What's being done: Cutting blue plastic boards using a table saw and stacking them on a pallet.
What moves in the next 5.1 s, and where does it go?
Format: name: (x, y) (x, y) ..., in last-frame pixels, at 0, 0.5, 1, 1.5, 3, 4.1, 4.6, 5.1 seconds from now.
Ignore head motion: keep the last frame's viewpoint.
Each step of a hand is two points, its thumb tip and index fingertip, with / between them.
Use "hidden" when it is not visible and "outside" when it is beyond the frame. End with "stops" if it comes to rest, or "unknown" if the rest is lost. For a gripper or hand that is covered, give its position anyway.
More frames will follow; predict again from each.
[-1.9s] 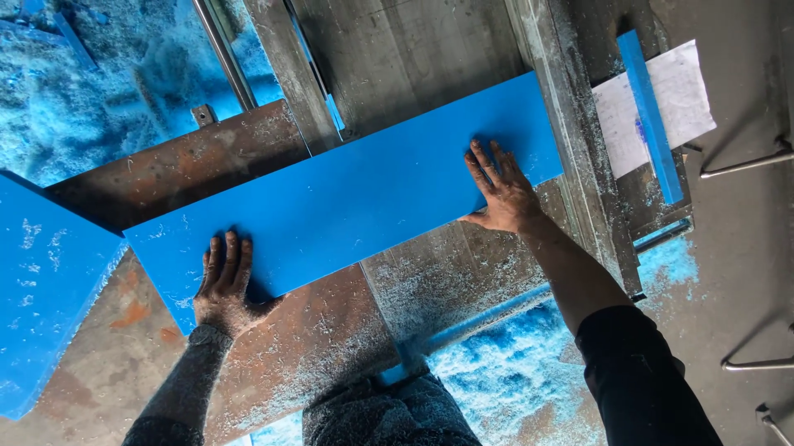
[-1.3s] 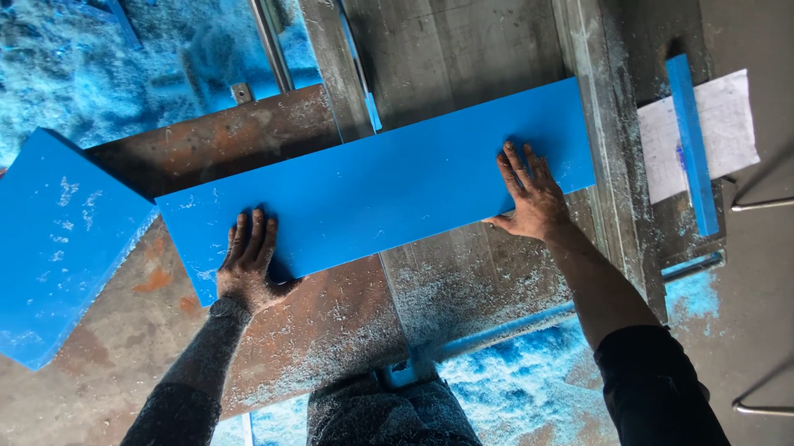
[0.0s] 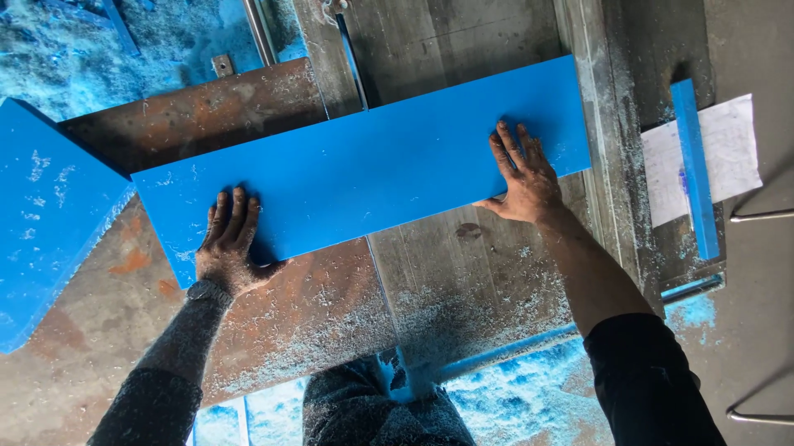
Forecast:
blue plastic board: (366, 171) (372, 165) (372, 162) (353, 159) (265, 238) (317, 265) (457, 188) (492, 157)
left hand: (282, 257)/(255, 196) (281, 253)/(257, 193) (282, 251)/(254, 190) (277, 249)/(247, 187) (279, 297)/(252, 247) (263, 310)/(229, 313) (397, 249)/(359, 219) (428, 222)/(388, 182)
right hand: (480, 199)/(488, 138) (480, 194)/(491, 134) (479, 192)/(491, 130) (472, 189)/(486, 125) (510, 161)/(523, 147) (400, 290)/(427, 251) (505, 232)/(535, 194) (511, 211)/(537, 165)

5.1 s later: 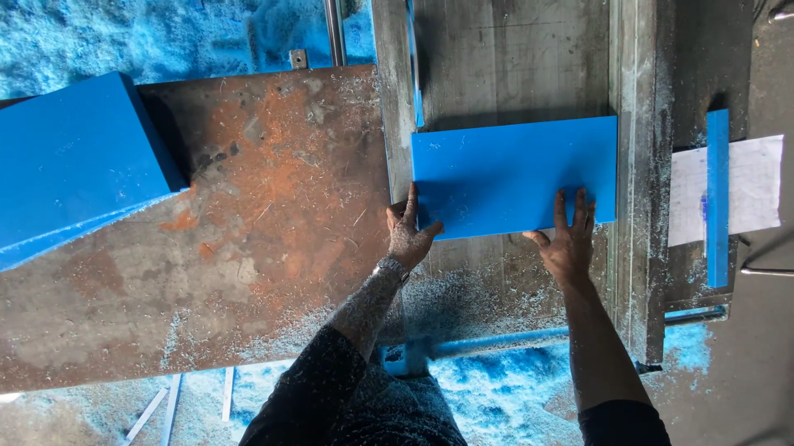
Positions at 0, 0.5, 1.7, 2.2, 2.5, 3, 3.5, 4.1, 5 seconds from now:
blue plastic board: (515, 177) (522, 167) (527, 154) (513, 133) (514, 128) (512, 108) (507, 90) (503, 83) (510, 83)
left hand: (442, 228)/(410, 183) (442, 219)/(412, 179) (435, 228)/(412, 188) (402, 234)/(380, 195) (327, 232)/(304, 199) stops
right hand: (523, 233)/(557, 193) (529, 226)/(560, 189) (485, 230)/(500, 163) (479, 221)/(495, 158) (480, 216)/(496, 152) (481, 205)/(497, 140) (479, 196)/(496, 129) (477, 191)/(495, 123) (476, 183)/(495, 114)

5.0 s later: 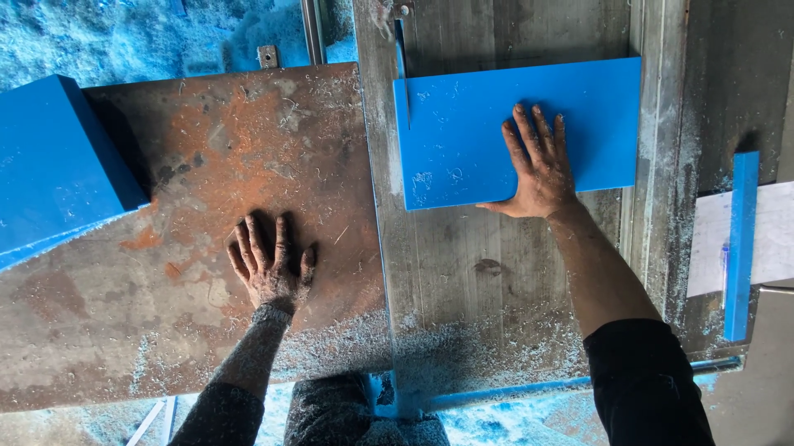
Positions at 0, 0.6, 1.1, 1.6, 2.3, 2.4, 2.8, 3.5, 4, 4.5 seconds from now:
blue plastic board: (519, 134) (522, 131) (522, 106) (518, 6) (353, 5) (353, 5) (353, 5) (353, 5) (353, 5) outside
stack of blue plastic boards: (60, 167) (60, 167) (60, 167) (60, 167) (60, 167) (60, 167) (60, 167) (60, 167) (60, 167) (52, 81)
left hand: (308, 252)/(283, 217) (308, 250)/(281, 216) (309, 248)/(279, 216) (309, 249)/(279, 217) (311, 254)/(282, 218) (309, 253)/(276, 219) (311, 231)/(276, 196) (38, 313)/outside outside outside
right hand: (477, 200)/(501, 123) (476, 190)/(502, 111) (475, 173)/(502, 93) (478, 117)/(502, 27) (514, 256)/(532, 232) (493, 337)/(519, 312) (456, 403)/(490, 388) (262, 395)/(270, 375) (145, 224)/(164, 219) (22, 92)/(98, 85)

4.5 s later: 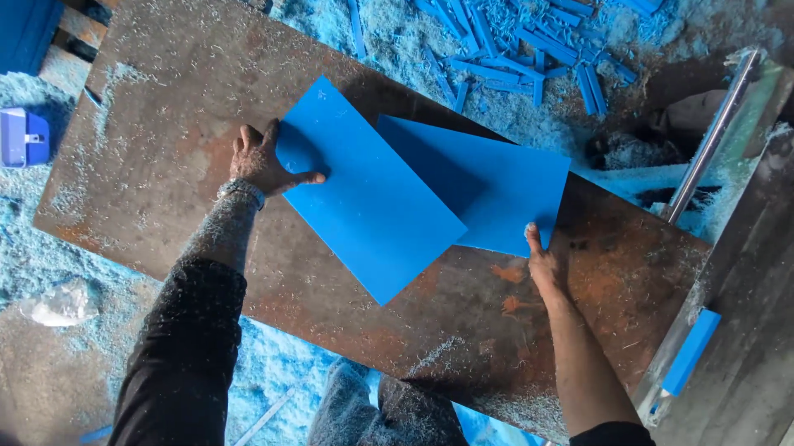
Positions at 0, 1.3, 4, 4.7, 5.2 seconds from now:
blue plastic board: (363, 190) (442, 206) outside outside outside
stack of blue plastic boards: (484, 186) (444, 212) outside outside outside
left hand: (324, 182)/(276, 125) (370, 209)/(347, 206) outside outside outside
right hand: (532, 224)/(546, 228) (513, 197)/(530, 213) outside outside outside

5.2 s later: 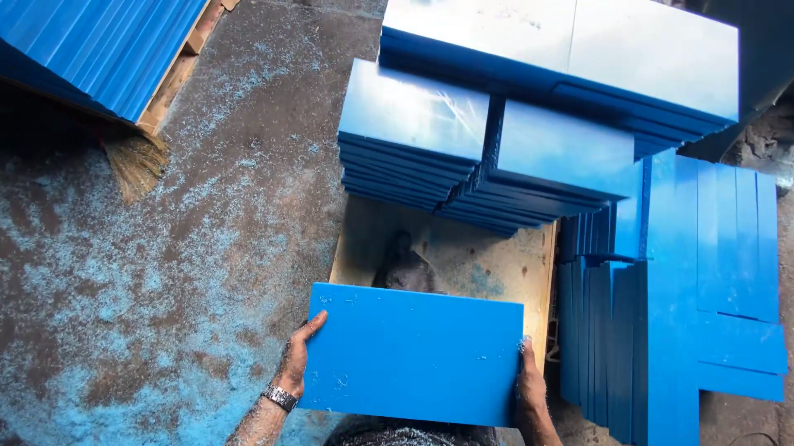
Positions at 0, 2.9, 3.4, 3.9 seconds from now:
left hand: (318, 319)/(332, 322) outside outside outside

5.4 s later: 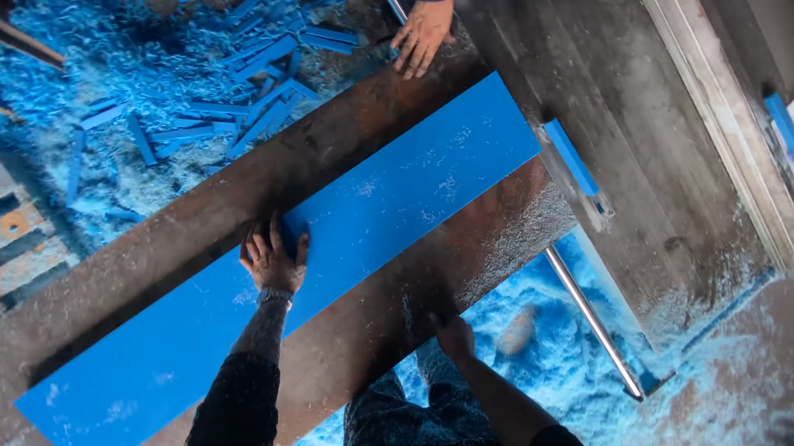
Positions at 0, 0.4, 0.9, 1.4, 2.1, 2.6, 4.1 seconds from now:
long blue plastic board: (285, 273) (334, 315) (392, 352) (445, 438) outside outside (543, 333)
rusty metal sliding saw table: (292, 279) (328, 306) (373, 327) (371, 363) stops
left hand: (307, 240)/(275, 220) (338, 283)/(311, 260) (372, 327)/(343, 310) (426, 393)/(401, 379) (482, 411)/(453, 413) (535, 377)/(506, 378) (485, 359)/(459, 362)
right hand: (429, 316)/(443, 329) (459, 357)/(467, 359) (492, 391)/(491, 392) (525, 378)/(529, 378) (584, 390)/(579, 361) (598, 396)/(605, 401) (665, 323)/(659, 322)

